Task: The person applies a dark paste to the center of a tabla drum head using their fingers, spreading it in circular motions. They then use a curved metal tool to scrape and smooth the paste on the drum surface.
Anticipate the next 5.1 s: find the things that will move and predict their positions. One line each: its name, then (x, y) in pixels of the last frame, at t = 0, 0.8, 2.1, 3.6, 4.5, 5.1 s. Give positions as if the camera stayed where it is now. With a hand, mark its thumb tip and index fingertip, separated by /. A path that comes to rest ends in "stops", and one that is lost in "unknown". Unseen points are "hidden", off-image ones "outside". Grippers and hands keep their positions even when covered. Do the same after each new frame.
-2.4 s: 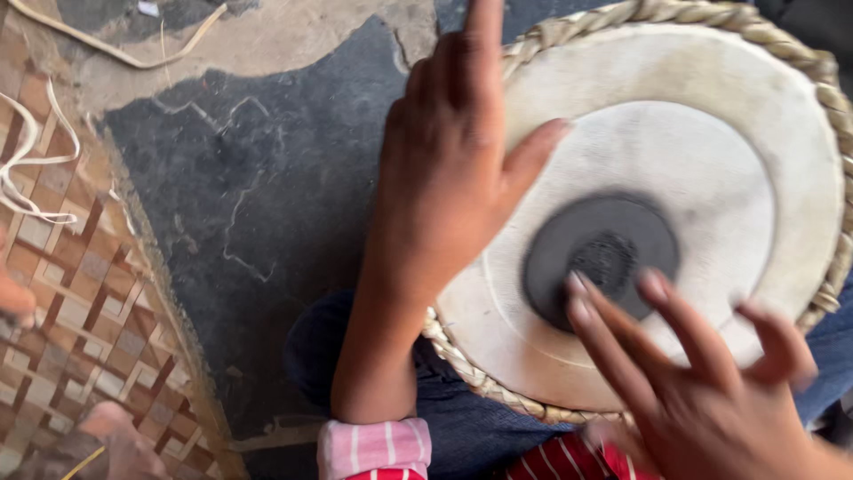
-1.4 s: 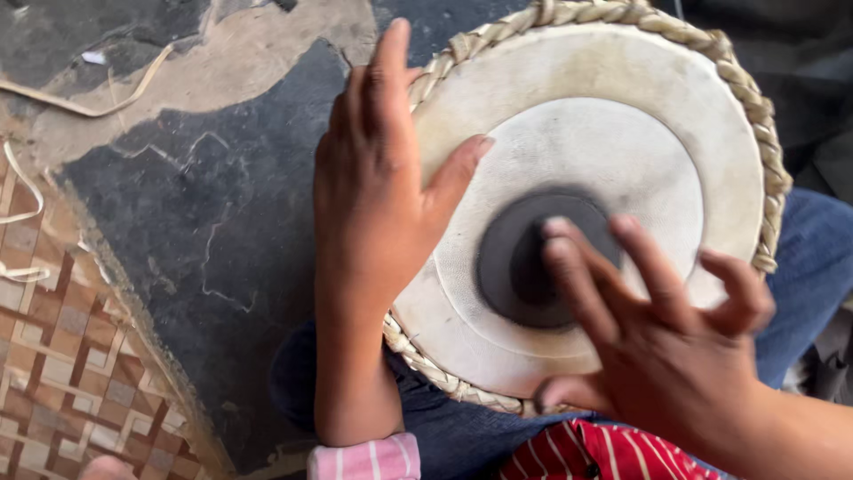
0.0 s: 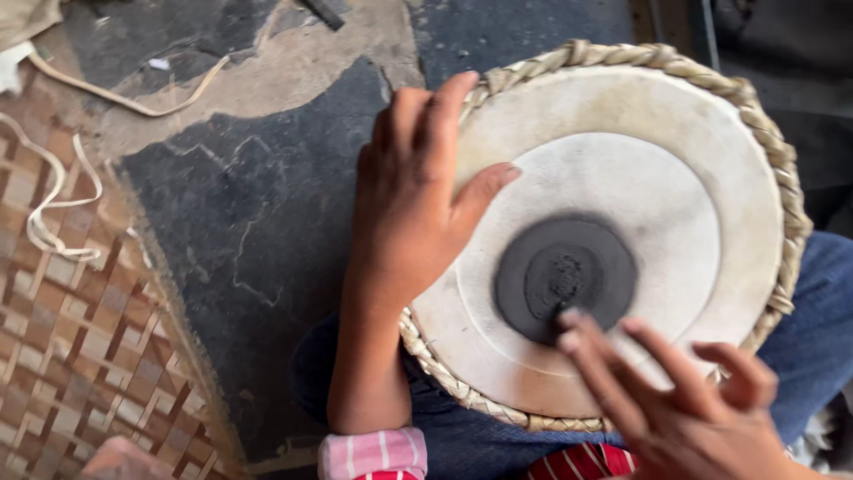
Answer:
left hand: (511, 176)/(456, 76) (521, 170)/(467, 81) (520, 183)/(424, 68) (513, 173)/(463, 76) (513, 172)/(458, 85) (510, 177)/(456, 97)
right hand: (600, 366)/(576, 307) (577, 411)/(609, 300) (533, 430)/(580, 302) (573, 386)/(610, 288) (556, 389)/(579, 279) (552, 387)/(574, 280)

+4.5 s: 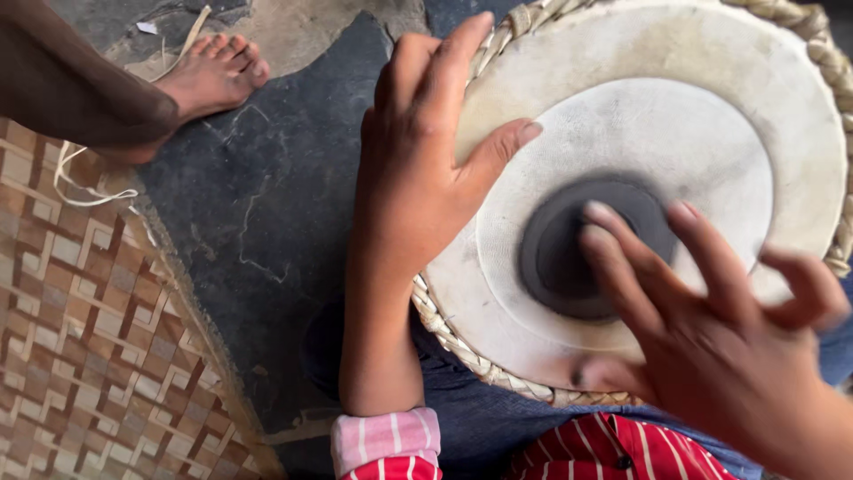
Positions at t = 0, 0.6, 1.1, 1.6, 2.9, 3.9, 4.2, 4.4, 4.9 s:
tabla drum with braided rim: (633, 197) (634, 200) (630, 207) (639, 199) (668, 197) (655, 205) stops
left hand: (548, 132)/(492, 28) (545, 139)/(489, 43) (538, 144)/(479, 47) (544, 137)/(487, 36) (554, 133)/(486, 41) (561, 151)/(510, 20) (556, 159)/(507, 33) (565, 148)/(512, 18) (562, 146)/(510, 18)
right hand: (582, 368)/(612, 253) (579, 365)/(606, 253) (569, 385)/(576, 290) (592, 369)/(617, 260) (769, 439)/(815, 332) (636, 432)/(636, 284) (715, 467)/(701, 270) (687, 444)/(683, 270) (699, 439)/(662, 282)

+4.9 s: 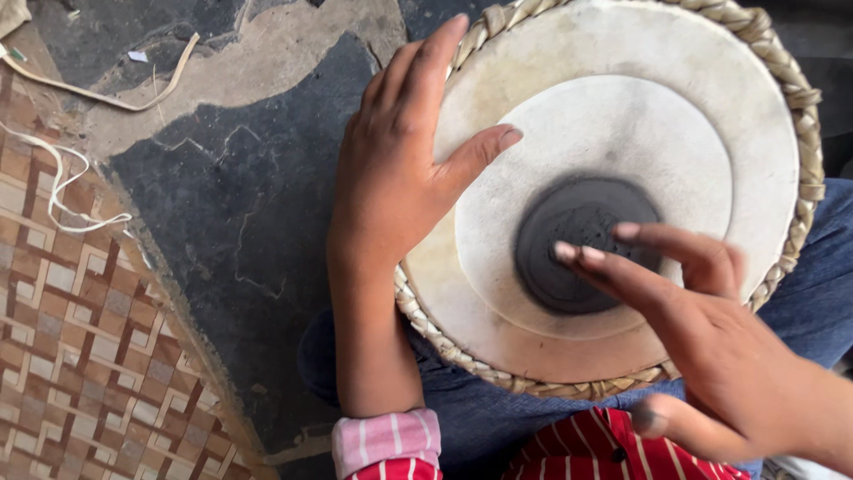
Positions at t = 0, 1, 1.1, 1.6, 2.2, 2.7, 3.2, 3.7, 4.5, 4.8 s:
left hand: (517, 140)/(455, 23) (508, 145)/(448, 31) (510, 148)/(452, 34) (508, 137)/(446, 35) (520, 136)/(458, 20) (508, 142)/(448, 33) (516, 137)/(458, 31) (512, 135)/(453, 29) (489, 126)/(384, 28) (514, 141)/(453, 21)
right hand: (662, 407)/(620, 262) (590, 373)/(615, 255) (566, 404)/(570, 287) (585, 355)/(621, 245) (591, 345)/(593, 249) (558, 401)/(576, 268) (700, 438)/(743, 301) (642, 424)/(637, 290) (662, 327)/(695, 248) (610, 381)/(603, 248)

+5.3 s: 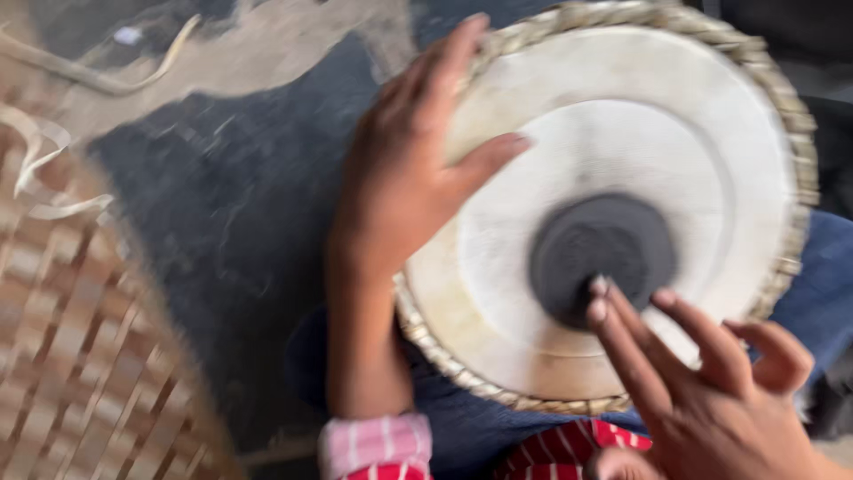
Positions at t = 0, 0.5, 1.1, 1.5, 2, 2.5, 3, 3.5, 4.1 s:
tabla drum with braided rim: (604, 208) (618, 213) (615, 214) (611, 214) (618, 217) (620, 212) (586, 200) (583, 207) (588, 197)
left hand: (522, 149)/(469, 30) (541, 144)/(487, 23) (529, 154)/(475, 44) (537, 157)/(480, 41) (528, 161)/(474, 39) (516, 149)/(472, 28) (509, 130)/(462, 12) (512, 132)/(460, 18) (524, 125)/(469, 9)
right hand: (568, 430)/(605, 280) (583, 386)/(615, 268) (573, 398)/(600, 279) (585, 376)/(613, 257) (559, 429)/(585, 276) (742, 314)/(766, 256) (840, 129)/outside (779, 145)/(773, 123) (824, 139)/(839, 80)

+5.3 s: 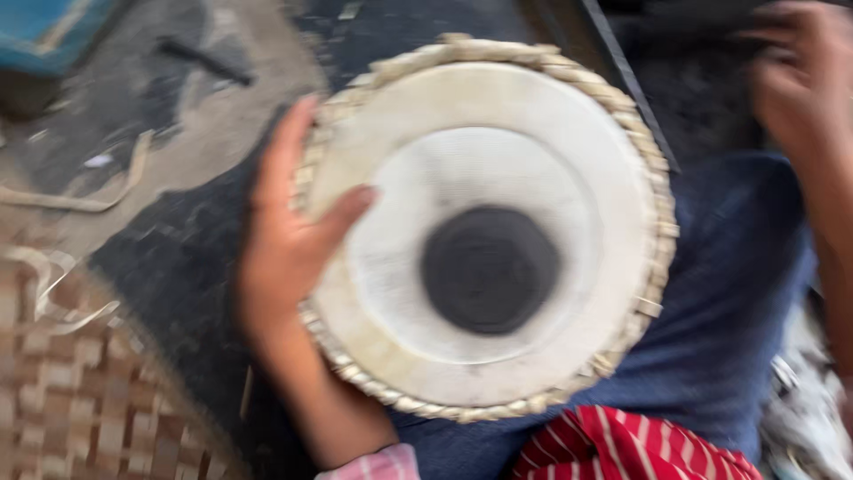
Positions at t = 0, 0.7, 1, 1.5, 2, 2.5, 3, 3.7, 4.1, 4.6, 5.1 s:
tabla drum with braided rim: (482, 229) (474, 260) (492, 239) (486, 230) (484, 233) (489, 238) (484, 236) (485, 237) (487, 237) (480, 232) (491, 233)
left hand: (384, 194)/(311, 96) (409, 206)/(294, 102) (404, 195)/(328, 110) (397, 197)/(320, 116) (391, 200)/(315, 120) (398, 200)/(323, 120) (398, 197)/(322, 115) (393, 201)/(316, 120) (392, 203)/(322, 128) (391, 195)/(317, 120) (398, 206)/(325, 126)
right hand: (750, 61)/(753, 23) (586, 306)/(573, 247) (532, 391)/(510, 273) (498, 402)/(516, 249) (499, 396)/(506, 276) (528, 367)/(523, 285) (534, 389)/(540, 273) (514, 407)/(518, 275) (513, 412)/(498, 292) (528, 376)/(533, 263) (506, 409)/(498, 295)

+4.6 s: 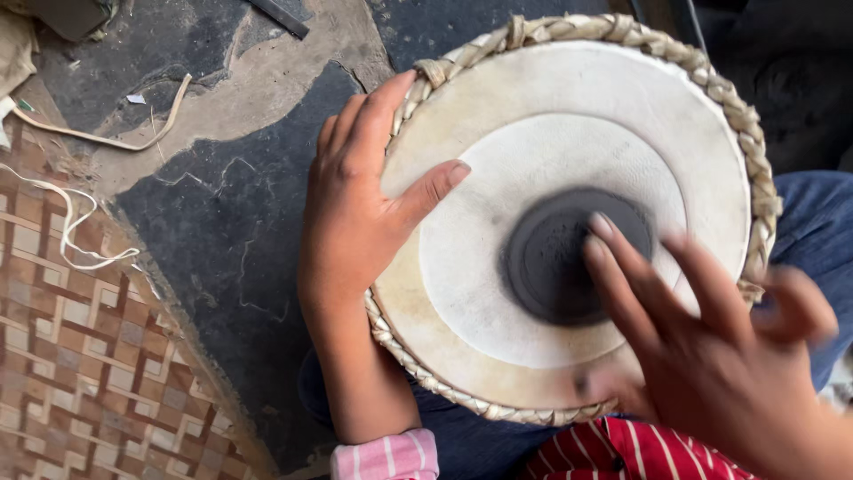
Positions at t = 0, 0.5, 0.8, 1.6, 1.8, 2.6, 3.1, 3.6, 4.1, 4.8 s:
tabla drum with braided rim: (568, 220) (578, 223) (577, 223) (567, 225) (573, 227) (569, 227) (572, 230) (574, 231) (573, 229) (542, 191)
left hand: (476, 165)/(414, 70) (480, 178)/(419, 78) (472, 176)/(414, 81) (471, 177)/(412, 80) (469, 182)/(410, 85) (468, 185)/(411, 95) (474, 177)/(417, 82) (468, 178)/(413, 83) (469, 182)/(415, 92) (437, 180)/(346, 104)
right hand: (582, 378)/(606, 263) (558, 409)/(565, 289) (566, 426)/(588, 286) (573, 384)/(572, 269) (571, 428)/(573, 289) (582, 438)/(577, 311) (573, 367)/(567, 261) (587, 420)/(592, 288) (612, 441)/(613, 315) (822, 139)/(839, 82)

